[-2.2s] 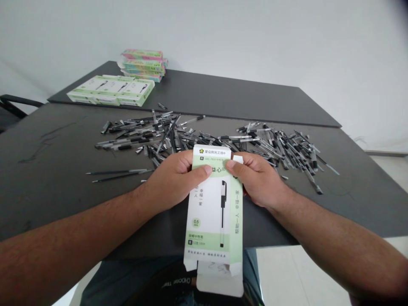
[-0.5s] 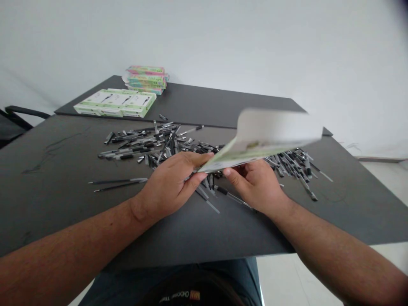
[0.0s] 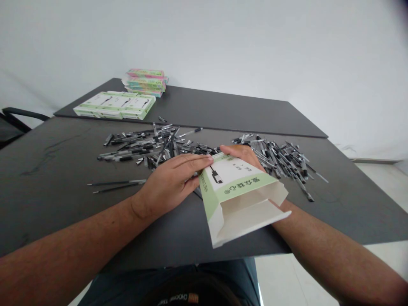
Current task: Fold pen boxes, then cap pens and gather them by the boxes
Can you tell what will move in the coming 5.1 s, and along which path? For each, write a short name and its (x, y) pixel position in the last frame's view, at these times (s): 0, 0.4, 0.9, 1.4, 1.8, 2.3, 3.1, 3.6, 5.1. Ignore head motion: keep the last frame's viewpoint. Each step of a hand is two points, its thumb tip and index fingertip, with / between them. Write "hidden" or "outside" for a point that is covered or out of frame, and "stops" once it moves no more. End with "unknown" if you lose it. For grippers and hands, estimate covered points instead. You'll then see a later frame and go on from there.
green and white pen box: (237, 189) (217, 139) (213, 149) (200, 141) (202, 144) (204, 146) (204, 145) (212, 155) (218, 156)
left hand: (202, 176)/(214, 164) (214, 184)/(211, 174) (210, 167)/(206, 173) (195, 148)/(199, 156) (196, 150)/(201, 159) (199, 153)/(199, 163) (197, 154)/(201, 161) (205, 159)/(207, 162) (205, 191)/(209, 160)
right hand: (221, 176)/(218, 150) (218, 170)/(216, 163) (220, 171)/(215, 174) (227, 167)/(225, 144) (220, 176)/(215, 165) (223, 175)/(219, 168) (225, 181)/(215, 167) (219, 168)/(218, 150) (227, 162)/(224, 149)

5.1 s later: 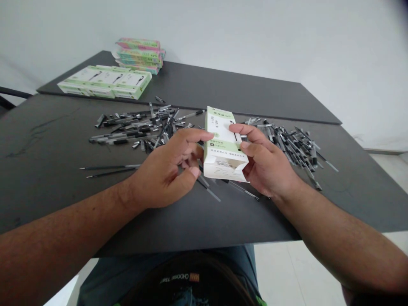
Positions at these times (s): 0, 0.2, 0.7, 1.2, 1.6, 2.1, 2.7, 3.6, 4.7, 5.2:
green and white pen box: (222, 138) (222, 136) (222, 133) (223, 131) (223, 130) (223, 129) (224, 127) (220, 129) (218, 137) (212, 135)
left hand: (207, 177)/(212, 142) (217, 184)/(215, 146) (215, 168)/(211, 145) (210, 158)/(208, 146) (211, 164)/(209, 146) (213, 169)/(208, 147) (216, 170)/(209, 147) (217, 158)/(205, 146) (212, 158)/(212, 140) (210, 164)/(208, 144)
right hand: (234, 145)/(229, 131) (234, 146)/(230, 131) (230, 148)/(232, 131) (228, 149)/(232, 130) (227, 152)/(231, 131) (227, 151)/(232, 130) (228, 151)/(233, 130) (216, 180)/(227, 136) (224, 163)/(224, 140) (218, 171)/(216, 144)

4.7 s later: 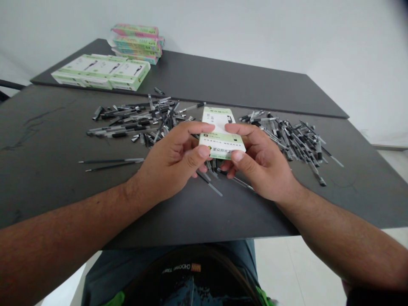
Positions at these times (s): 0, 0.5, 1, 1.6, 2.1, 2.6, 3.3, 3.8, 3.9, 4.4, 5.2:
left hand: (214, 151)/(213, 133) (212, 158)/(209, 137) (213, 157)/(215, 135) (214, 157)/(213, 136) (213, 159)/(215, 135) (213, 156)/(214, 138) (213, 155)/(219, 138) (212, 153)/(221, 137) (215, 156)/(220, 138) (217, 160)/(215, 140) (213, 150)/(219, 136)
right hand: (227, 157)/(226, 132) (220, 165)/(218, 137) (221, 165)/(221, 137) (224, 167)/(221, 138) (225, 161)/(225, 138) (225, 164)/(221, 142) (222, 163)/(227, 145) (225, 161)/(229, 142) (222, 162)/(228, 144) (221, 169)/(220, 147) (225, 154)/(229, 142)

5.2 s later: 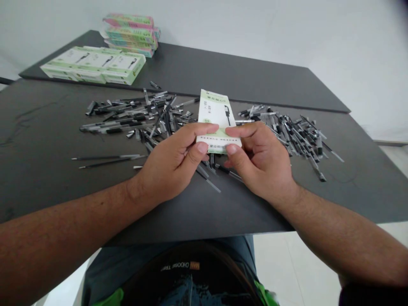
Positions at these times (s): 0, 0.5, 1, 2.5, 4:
green and white pen box: (217, 119) (212, 99) (214, 89) (211, 133) outside
right hand: (222, 149)/(227, 136) (223, 153)/(225, 124) (218, 147)/(228, 104) (220, 152)/(204, 156) (228, 132)/(225, 129)

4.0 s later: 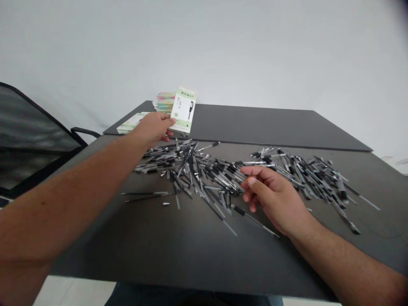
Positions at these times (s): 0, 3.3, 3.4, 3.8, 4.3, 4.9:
green and white pen box: (183, 110) (176, 120) stops
right hand: (243, 178)/(240, 172) (241, 181)/(239, 174) (242, 181)/(240, 174) (252, 181)/(245, 171) (271, 159)/(267, 158) (258, 148)/(251, 149)

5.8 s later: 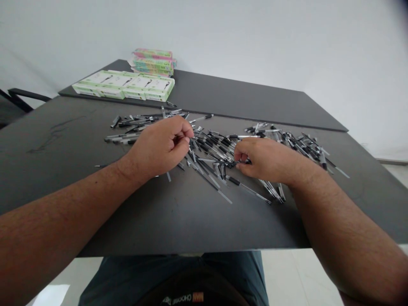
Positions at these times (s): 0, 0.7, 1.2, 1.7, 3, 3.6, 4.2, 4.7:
thin black pen refill: hidden (226, 164) (217, 161) (200, 150) (193, 139) (191, 143) (189, 124) (190, 125)
clear pen barrel with black grip: hidden hidden hidden hidden (249, 151) (249, 142) (246, 151) (243, 157)
left hand: (183, 141)/(187, 139) (184, 142)/(189, 141) (208, 161)/(211, 161) (198, 153)/(197, 154) (195, 141)/(197, 143) (197, 141)/(197, 146) (192, 120)/(183, 122) (190, 120)/(181, 120)
right hand: (242, 164)/(238, 163) (238, 164)/(235, 166) (229, 160)/(225, 162) (243, 147)/(235, 147) (239, 156)/(242, 154) (234, 147)/(232, 144) (231, 152)/(228, 153) (230, 156)/(225, 157)

